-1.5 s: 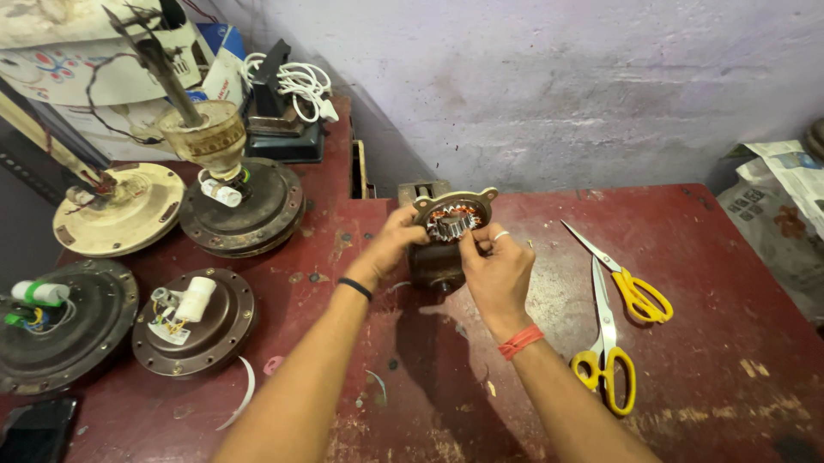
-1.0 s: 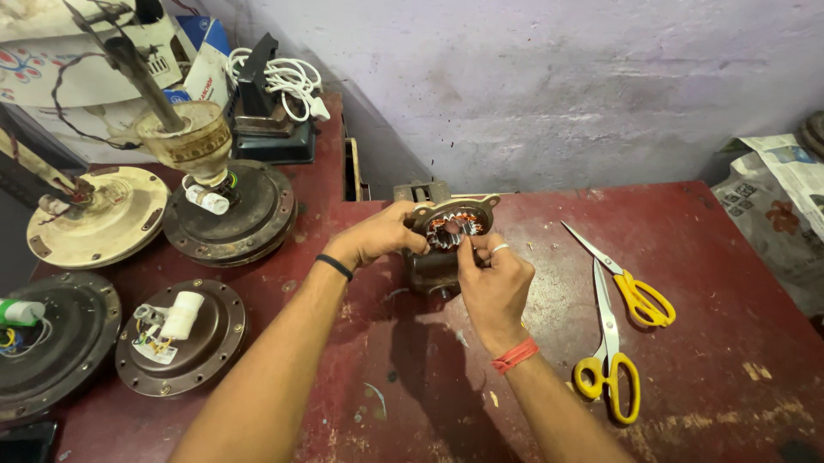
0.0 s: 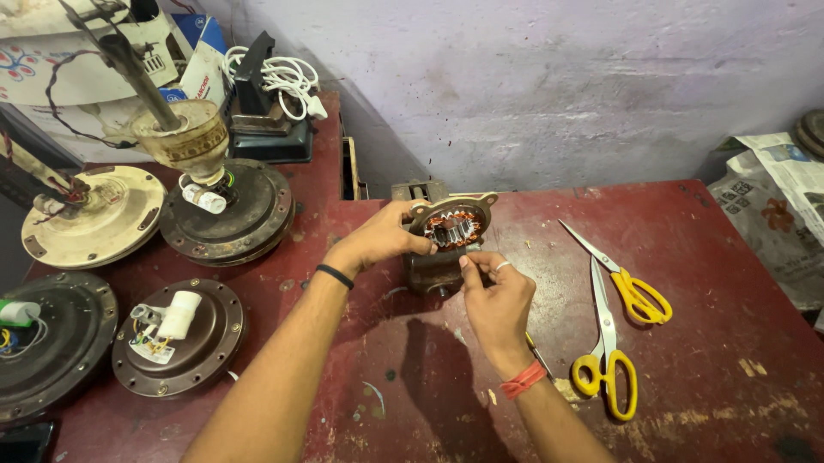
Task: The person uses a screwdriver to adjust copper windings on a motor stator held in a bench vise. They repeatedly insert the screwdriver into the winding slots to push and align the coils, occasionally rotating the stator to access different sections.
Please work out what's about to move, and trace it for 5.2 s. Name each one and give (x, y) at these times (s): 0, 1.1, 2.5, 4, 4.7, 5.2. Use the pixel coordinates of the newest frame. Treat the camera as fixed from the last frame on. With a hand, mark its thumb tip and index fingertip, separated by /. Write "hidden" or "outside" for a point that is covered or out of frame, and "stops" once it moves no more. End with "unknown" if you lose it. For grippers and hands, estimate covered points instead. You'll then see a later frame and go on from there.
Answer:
right hand: (465, 260)/(466, 258) (462, 248)/(474, 245) (457, 245)/(461, 215) (458, 250)/(448, 213) (453, 252)/(441, 214) (455, 250)/(446, 223)

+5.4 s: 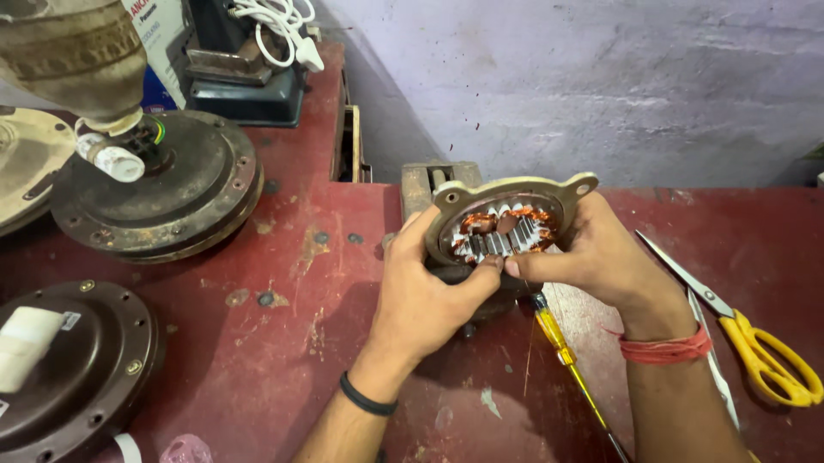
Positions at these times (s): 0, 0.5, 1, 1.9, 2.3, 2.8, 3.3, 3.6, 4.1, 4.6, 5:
right hand: (510, 267)/(495, 212) (532, 281)/(541, 255) (516, 307)/(523, 333) (545, 284)/(548, 284) (555, 289)/(558, 297) (519, 265)/(531, 274) (517, 263)/(529, 270) (516, 278)/(520, 282) (509, 265)/(521, 259) (498, 285)/(503, 233) (507, 293)/(517, 243)

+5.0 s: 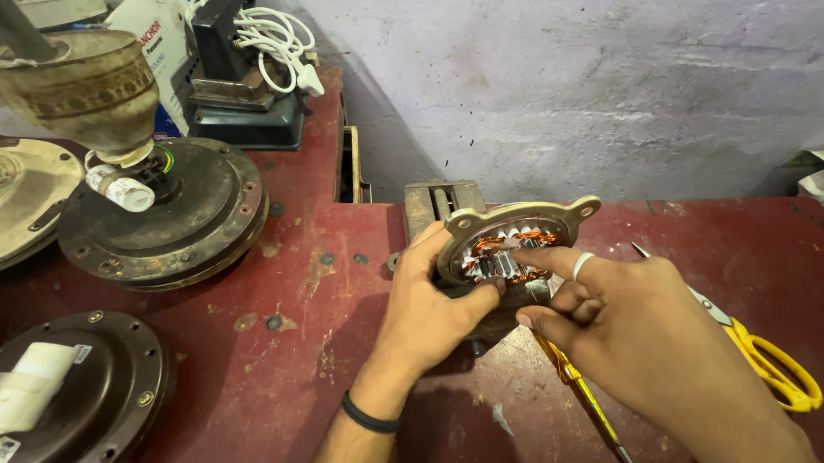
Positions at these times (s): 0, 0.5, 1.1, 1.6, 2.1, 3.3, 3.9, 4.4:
left hand: (494, 285)/(491, 238) (504, 287)/(494, 237) (504, 293)/(500, 251) (507, 295)/(499, 240) (508, 296)/(501, 237) stops
right hand: (518, 316)/(524, 265) (514, 300)/(526, 267) (522, 314)/(524, 276) (543, 303)/(553, 298) (538, 299)/(534, 291) (565, 315)/(567, 321) (521, 285)/(538, 233) (530, 292)/(545, 224)

